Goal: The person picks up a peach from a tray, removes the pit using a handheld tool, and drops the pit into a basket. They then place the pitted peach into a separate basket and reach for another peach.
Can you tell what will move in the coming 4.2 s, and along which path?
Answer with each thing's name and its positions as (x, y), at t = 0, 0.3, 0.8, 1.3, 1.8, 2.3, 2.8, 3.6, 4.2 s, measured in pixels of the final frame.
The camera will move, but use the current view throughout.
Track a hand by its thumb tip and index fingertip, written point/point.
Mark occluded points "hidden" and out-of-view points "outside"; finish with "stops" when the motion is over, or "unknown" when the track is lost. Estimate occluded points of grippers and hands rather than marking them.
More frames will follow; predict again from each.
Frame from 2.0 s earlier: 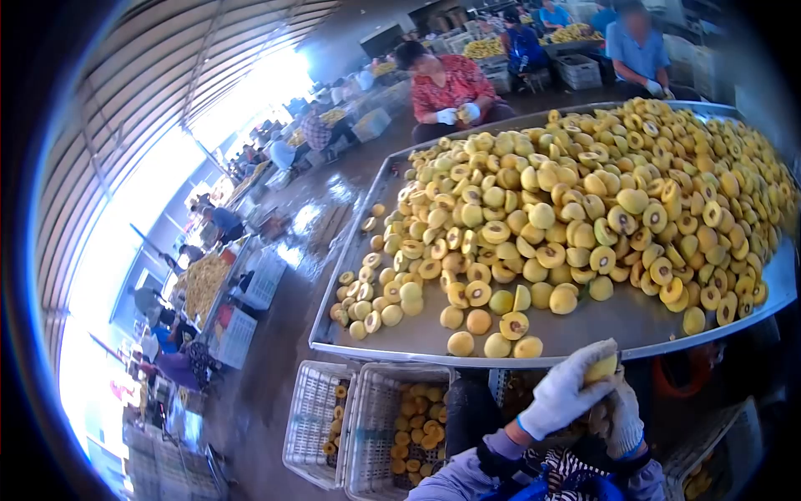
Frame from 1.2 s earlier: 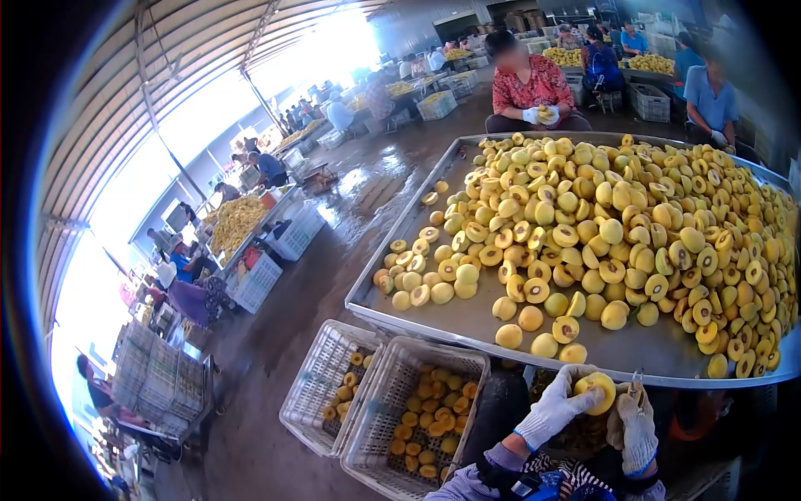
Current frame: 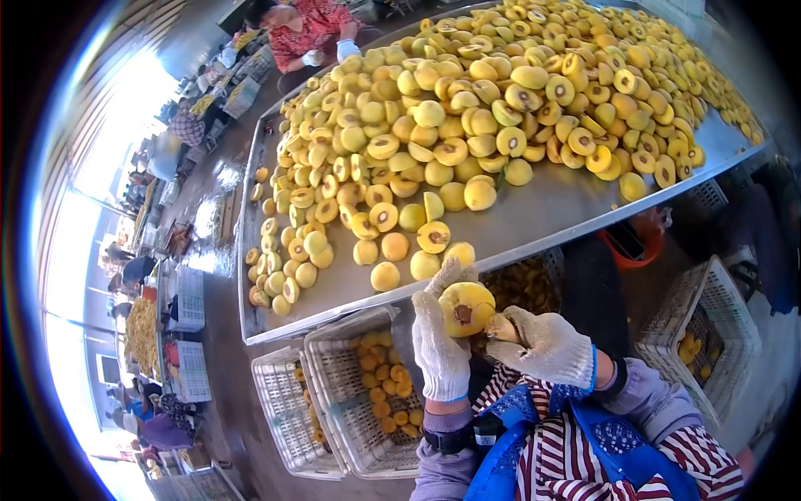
pitting tool with wooden handle and metal loop: (497, 327) (504, 325) (511, 328) (524, 331) (524, 342) (511, 310) (530, 263) (519, 303) (530, 315)
yellow peach half: (467, 309) (487, 311) (506, 304) (519, 305) (446, 318) hidden hidden hidden hidden
yellow peach half: (433, 237) (433, 237) (433, 237) (433, 237) (433, 237) (437, 228) (486, 263) (500, 283) (521, 285)
left hand: (415, 296)/(447, 265) (441, 298)/(474, 268) (493, 279)/(494, 271) (514, 285)/(513, 272) (414, 293)/(439, 280) (449, 236)/(418, 223) (490, 255)/(481, 235) (463, 267)/(485, 243) (497, 275)/(511, 250)
right hand: (489, 349)/(496, 327) (498, 347)/(502, 322) (502, 348)/(502, 353) (518, 350)/(528, 374) (531, 362)/(533, 381) (505, 327)/(501, 319) (510, 280)/(519, 257) (509, 324)/(511, 308) (516, 338)/(518, 353)

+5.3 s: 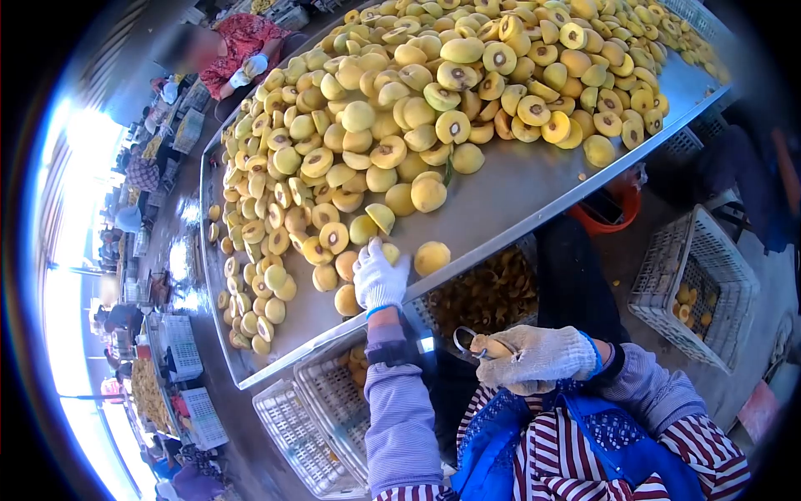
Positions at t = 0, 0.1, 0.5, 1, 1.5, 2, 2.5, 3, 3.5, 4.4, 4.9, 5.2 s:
pitting tool with wooden handle and metal loop: (482, 344) (478, 337) (480, 318) (489, 335) (503, 331) (509, 326) (520, 314) (516, 323) (499, 356) hidden hidden hidden
pale yellow peach half: (388, 254) (385, 254) (442, 298) (461, 315) (482, 307) (491, 293) (493, 282) (493, 290) hidden hidden hidden (418, 330)
left hand: (405, 255)/(377, 242) (402, 252)/(374, 241) (392, 280)/(436, 252) (430, 333)/(439, 275) (481, 326)/(463, 273) (490, 299)/(491, 263) (500, 280)/(504, 248) (491, 295)/(489, 262) (464, 341)/(457, 302) (466, 362)/(455, 331) (398, 361)/(383, 333) (387, 340)/(391, 314)
right hand: (479, 373)/(470, 362) (475, 366)/(465, 353) (470, 342)/(467, 336) (477, 353)/(468, 346) (491, 358)/(500, 370) (505, 366)/(513, 379) (513, 346)/(521, 365) (510, 353)/(525, 377) (486, 383)/(501, 392) (486, 389)/(482, 384) (441, 379)/(432, 370) (429, 395)/(427, 392)

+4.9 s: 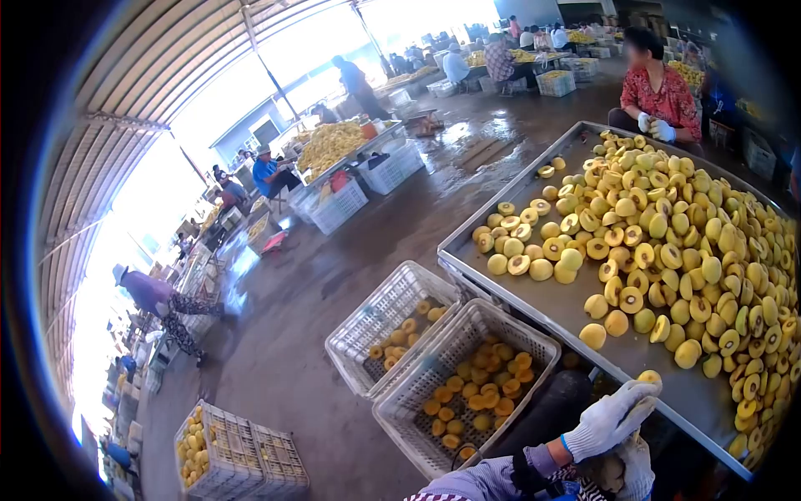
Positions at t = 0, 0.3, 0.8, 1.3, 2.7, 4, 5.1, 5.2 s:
pitting tool with wooden handle and metal loop: hidden hidden (644, 433) (697, 426) (668, 440) hidden (669, 448) (664, 447)
pale yellow peach half: hidden (647, 406) (660, 409) (654, 384) (660, 409) hidden (685, 434) (683, 432)
left hand: (646, 407)/(654, 388) (647, 392)/(651, 384) (662, 387)/(669, 384) (654, 353)/(665, 353) (668, 405)/(669, 395) (682, 449)/(703, 427) (698, 399)/(698, 420) (695, 398)/(696, 418)
right hand: (623, 441)/(615, 431) (621, 439)/(613, 437) (635, 437)/(623, 436) (685, 426)/(680, 422) (659, 441)/(659, 435) (669, 456)/(648, 467) (665, 458)/(651, 477) (659, 460)/(641, 474)

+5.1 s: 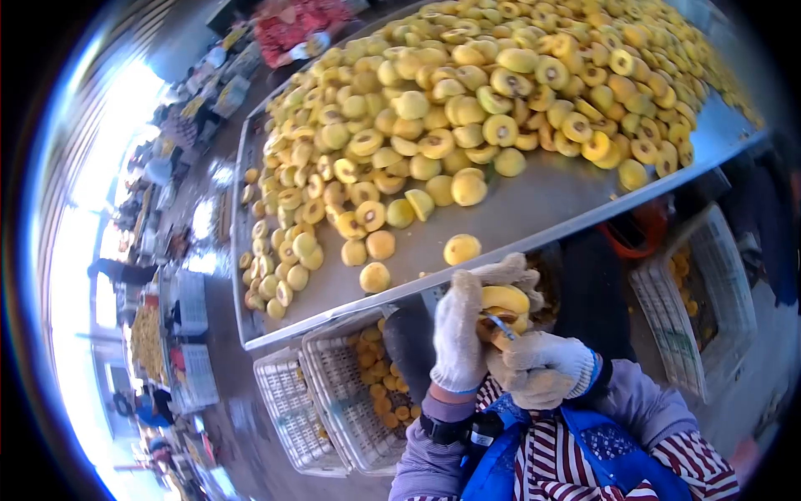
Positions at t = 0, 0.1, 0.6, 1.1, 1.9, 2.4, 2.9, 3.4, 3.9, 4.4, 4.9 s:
pitting tool with wooden handle and metal loop: (501, 336) (497, 337) (512, 317) (525, 289) (586, 158) (594, 166) (587, 170) (579, 169) (584, 165) (578, 167) (575, 165)
pale yellow peach half: (502, 307) (496, 309) (355, 337) hidden hidden hidden hidden hidden hidden hidden hidden
left hand: (460, 275)/(512, 265) (456, 277)/(506, 266) (355, 331)/(336, 325) (464, 232)/(459, 230) (552, 306)/(548, 298) (531, 307)/(526, 300) (519, 310)/(514, 303) (516, 312)/(512, 306) (481, 292)/(476, 286) (500, 294)/(497, 291) (502, 285)/(509, 273)
right hand: (508, 351)/(515, 382) (503, 358)/(504, 383) (528, 330)/(528, 353) (524, 316)/(524, 329) (583, 168)/(570, 185) (591, 174)/(580, 193) (579, 181)/(564, 187) (572, 176)/(560, 198) (585, 174)/(574, 195) (574, 173)/(567, 197) (570, 171)/(561, 193)

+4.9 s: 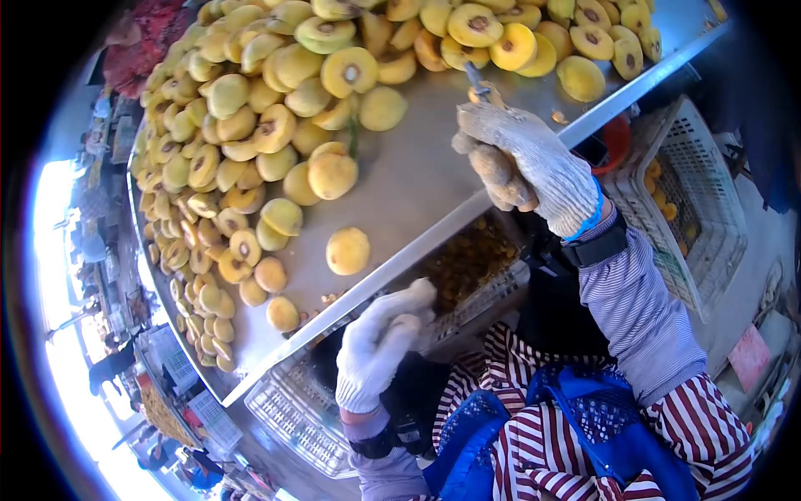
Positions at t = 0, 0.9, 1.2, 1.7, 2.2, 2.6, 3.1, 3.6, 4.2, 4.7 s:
pitting tool with wooden handle and metal loop: (482, 94) (479, 99) (463, 143) (358, 365) (352, 445) (353, 454) (367, 447) (373, 451) (382, 463) (395, 466)
greenish-yellow peach half: (282, 217) (280, 214) (277, 226) (321, 366) (285, 410) (306, 425) (318, 453) (322, 459) (347, 483) (346, 436)
left hand: (412, 321)/(420, 295) (295, 233)/(277, 207) (284, 231)/(252, 216) (289, 400)/(292, 336) (254, 436)/(265, 381) (248, 452)/(254, 394) (271, 498)/(262, 423) outside/(257, 423) outside/(288, 481) (331, 465)/(297, 429)
right hand: (474, 111)/(468, 150) (459, 118)/(468, 144) (447, 165)/(454, 180) (347, 390)/(354, 371) (350, 471)/(356, 448) (352, 483)/(361, 450) (361, 479)/(363, 437) (362, 484)/(368, 448) outside/(395, 479) (386, 493)/(416, 491)

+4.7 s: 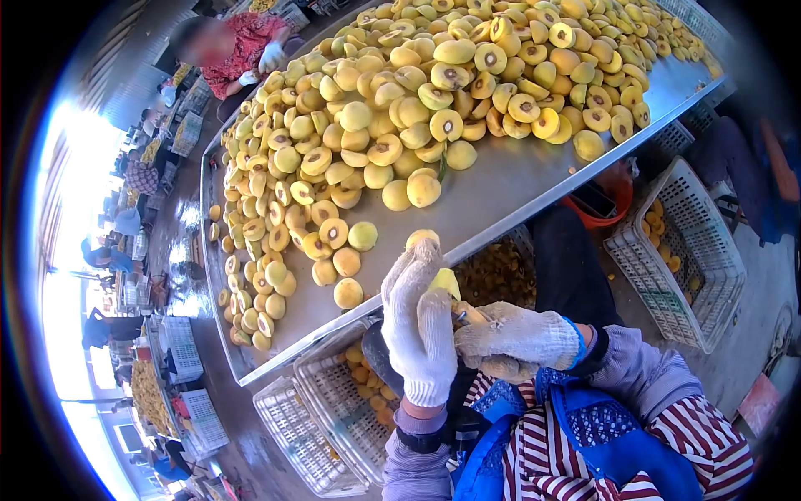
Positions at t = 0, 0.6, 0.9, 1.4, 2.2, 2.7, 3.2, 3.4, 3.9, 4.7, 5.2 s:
pitting tool with wooden handle and metal loop: (469, 314) (458, 297) (470, 244) (482, 211) (481, 216) (481, 214) (487, 211) (487, 217) (469, 278) (460, 328) (472, 343)
greenish-yellow peach half: (442, 288) (418, 286) (388, 252) hidden hidden hidden hidden hidden hidden hidden hidden
yellow peach half with pale-centred pit: (446, 125) (446, 125) (446, 125) (446, 125) (446, 125) (446, 125) (493, 168) (474, 177) (404, 260) (431, 313) (467, 314)
left hand: (434, 294)/(426, 256) (385, 268)/(403, 246) (395, 246)/(384, 238) (425, 155)/(403, 148) (440, 159)/(429, 147) (446, 181)/(443, 170) (496, 172)/(492, 155) (477, 176)/(462, 159) (389, 262)/(395, 231) (384, 328)/(399, 272) (442, 318)/(453, 282)
right hand: (459, 338)/(474, 359) (447, 310)/(453, 318) (457, 259)/(456, 258) (469, 220)/(474, 228) (470, 225)/(467, 227) (467, 215)/(473, 234) (475, 220)/(481, 234) (475, 226)/(480, 236) (461, 305)/(458, 292) (451, 354)/(450, 329) (478, 360)/(488, 388)

